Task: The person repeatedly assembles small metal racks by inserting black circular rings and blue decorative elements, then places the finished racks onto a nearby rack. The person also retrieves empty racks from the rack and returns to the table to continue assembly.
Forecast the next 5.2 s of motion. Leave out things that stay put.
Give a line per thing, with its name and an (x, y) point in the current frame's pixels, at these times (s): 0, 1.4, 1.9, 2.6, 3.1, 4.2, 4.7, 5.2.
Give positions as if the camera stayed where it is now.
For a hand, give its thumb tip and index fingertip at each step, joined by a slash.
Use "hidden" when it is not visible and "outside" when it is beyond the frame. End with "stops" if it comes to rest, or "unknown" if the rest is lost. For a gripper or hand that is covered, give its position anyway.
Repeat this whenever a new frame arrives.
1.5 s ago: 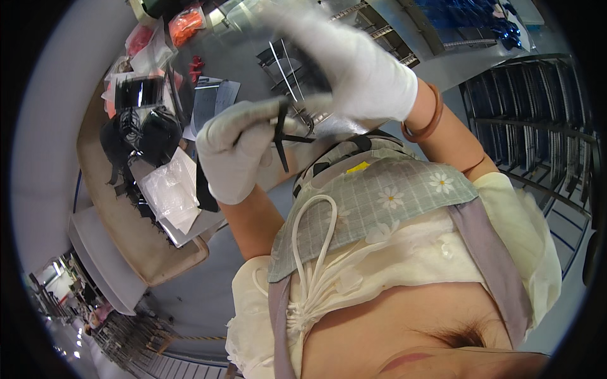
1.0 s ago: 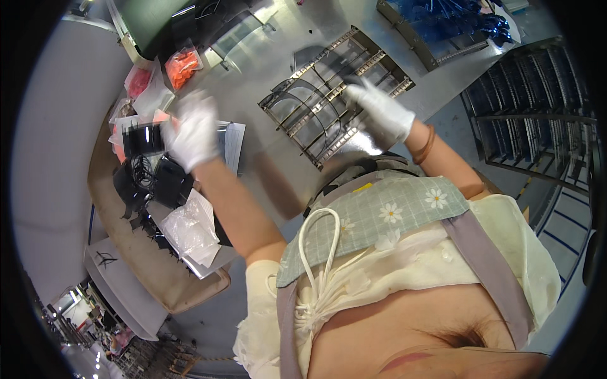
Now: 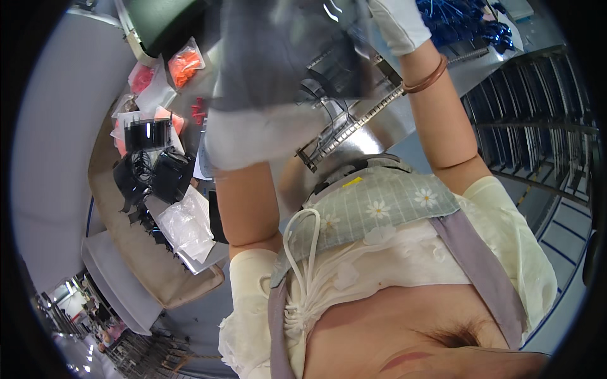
black ring sprue with dark lenses: (280, 57) (319, 114) (296, 91) (305, 191) hidden hidden hidden hidden
curved dark visor lens: hidden (272, 53) (344, 64) (357, 54) hidden hidden hidden hidden
curved dark visor lens: hidden (206, 170) (166, 122) (277, 135) (356, 56) hidden hidden hidden
left hand: (320, 56)/outside (325, 126)/(306, 66) (234, 136)/(191, 107) (276, 175)/(268, 182) (228, 169)/(185, 156) unknown
right hand: outside (364, 109)/(326, 83) (363, 76)/(358, 67) (377, 130)/(323, 74) (372, 59)/(364, 65) (370, 53)/(368, 59) (364, 60)/(368, 57) (337, 70)/(329, 38)

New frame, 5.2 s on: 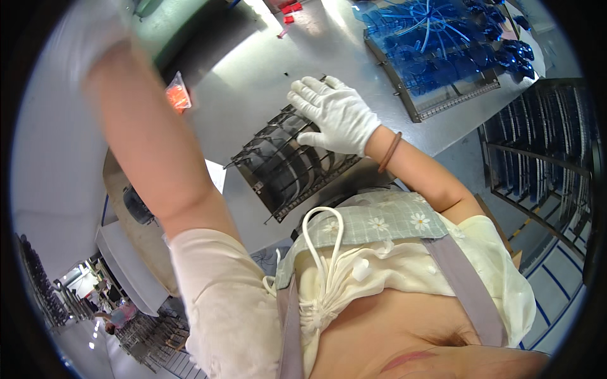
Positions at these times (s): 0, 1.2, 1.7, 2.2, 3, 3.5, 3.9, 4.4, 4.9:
thin metal rod: hidden (210, 174) (231, 158) hidden hidden hidden hidden hidden hidden
right hand: (298, 135)/(294, 93) (240, 153)/(243, 135) (243, 146)/(247, 127) (247, 129)/(246, 106) (279, 76)/(291, 69) (290, 83)/(302, 82) (281, 86)/(294, 89) (284, 84)/(299, 88) (288, 82)/(298, 83)

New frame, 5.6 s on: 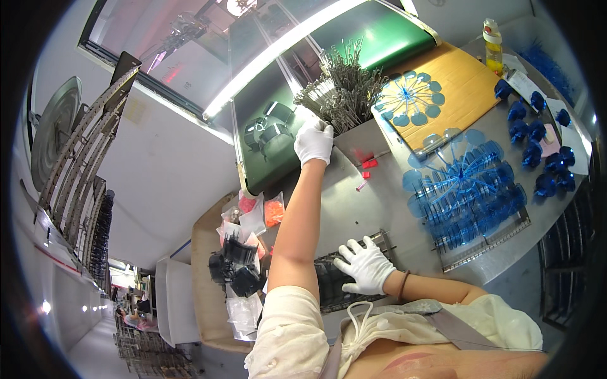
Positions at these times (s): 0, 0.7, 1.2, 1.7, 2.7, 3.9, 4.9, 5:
slotted metal lens rack: (349, 275) (349, 275) (349, 275) (349, 275) (349, 275) (350, 263) (318, 289) (312, 291)
thin metal rod: (316, 116) (279, 258) (265, 322) (275, 322) (325, 308) hidden hidden hidden
left hand: (333, 130)/(326, 129) (266, 137)/(267, 131) (239, 325)/(240, 319) (256, 326)/(254, 326) (300, 305)/(304, 307) (321, 303)/(316, 308) (288, 326)/(289, 313) (283, 327)/(288, 317)
right hand: (346, 286)/(341, 259) (344, 280)/(337, 257) (318, 286)/(309, 262) (308, 298)/(303, 276) (306, 290)/(297, 268) (382, 240)/(386, 232) (369, 176)/(371, 170) (370, 177)/(374, 173)

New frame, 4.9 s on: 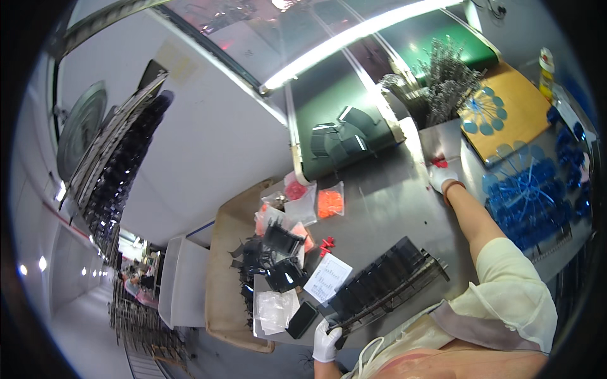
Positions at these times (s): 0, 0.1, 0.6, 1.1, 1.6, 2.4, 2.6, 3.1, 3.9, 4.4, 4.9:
slotted metal lens rack: (387, 289) (381, 290) (380, 272) (385, 258) (401, 254) (126, 250) (104, 233) (112, 197) hidden hidden hidden
small red clip: (438, 165) (439, 166) (427, 185) (409, 214) (378, 254) (124, 269) (95, 263) (103, 221) hidden hidden hidden
left hand: (344, 329)/(342, 315) (338, 330)/(342, 319) (342, 304)/(349, 310) (350, 299)/(365, 291) (355, 289)/(367, 289) (286, 354)/(292, 344) (264, 353)/(267, 345) (261, 353)/(262, 347) outside outside outside
right hand: (432, 178)/(433, 172) (434, 179)/(436, 176) (392, 282)/(383, 269) (387, 278)/(385, 256) (419, 288)/(422, 275) (87, 283)/(84, 268) (77, 249)/(79, 238) (87, 214)/(90, 205) outside/(208, 377) (386, 322)/(368, 306) (394, 310)/(373, 305)

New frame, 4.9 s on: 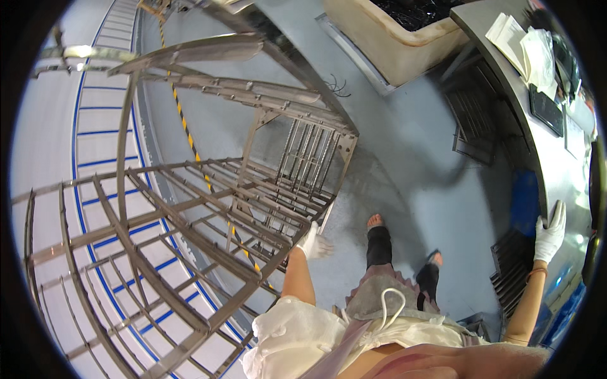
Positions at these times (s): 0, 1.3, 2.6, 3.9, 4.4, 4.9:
slotted metal lens rack: (302, 171) (563, 255) (576, 241) stops
left hand: (317, 221)/(330, 240) (542, 259)/(551, 240) unknown
right hand: (547, 219)/(562, 200) (521, 308)/(529, 291) unknown

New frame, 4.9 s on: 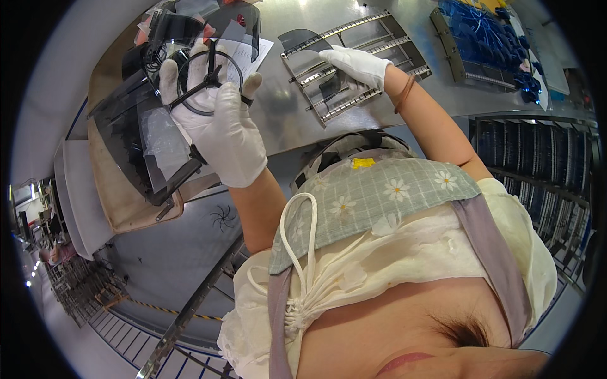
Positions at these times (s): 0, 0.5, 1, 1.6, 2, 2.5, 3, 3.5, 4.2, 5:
slotted metal lens rack: (356, 68) (356, 68) (356, 68) (356, 68) (356, 68) (351, 68) (339, 60) (331, 64) stops
black ring sprue with dark lenses: (209, 81) (242, 74) (188, 89) (297, 103) (74, 202) hidden hidden hidden hidden hidden
curved dark visor lens: (230, 27) (306, 30) (339, 36) (337, 47) (335, 54) hidden hidden hidden hidden hidden
curved dark visor lens: (140, 140) (148, 125) (122, 126) (252, 77) (355, 33) hidden hidden hidden hidden hidden
wheel of blue lenses: (479, 28) (479, 28) (479, 28) (479, 28) (479, 28) (479, 28) (479, 28) (465, 7) outside (508, 19)
wheel of blue lenses: outside outside outside outside outside outside outside outside outside (525, 22)
left hand: (233, 82)/(169, 68) (272, 80)/(207, 50) (210, 97)/(173, 84) (301, 123)/(313, 93) (114, 197)/(110, 152) (297, 76)/(277, 64) (279, 47)/(280, 37) (477, 93)/(478, 79) (466, 85)/(460, 83) (540, 45)/(521, 9)
right hand: (319, 57)/(325, 65) (307, 53)/(318, 4) (350, 43)/(345, 49) (327, 89)/(298, 31) (367, 41)/(360, 50) (329, 55)/(340, 17) (496, 39)/(500, 33) (489, 15)/(486, 15) outside (540, 60)/(534, 59)

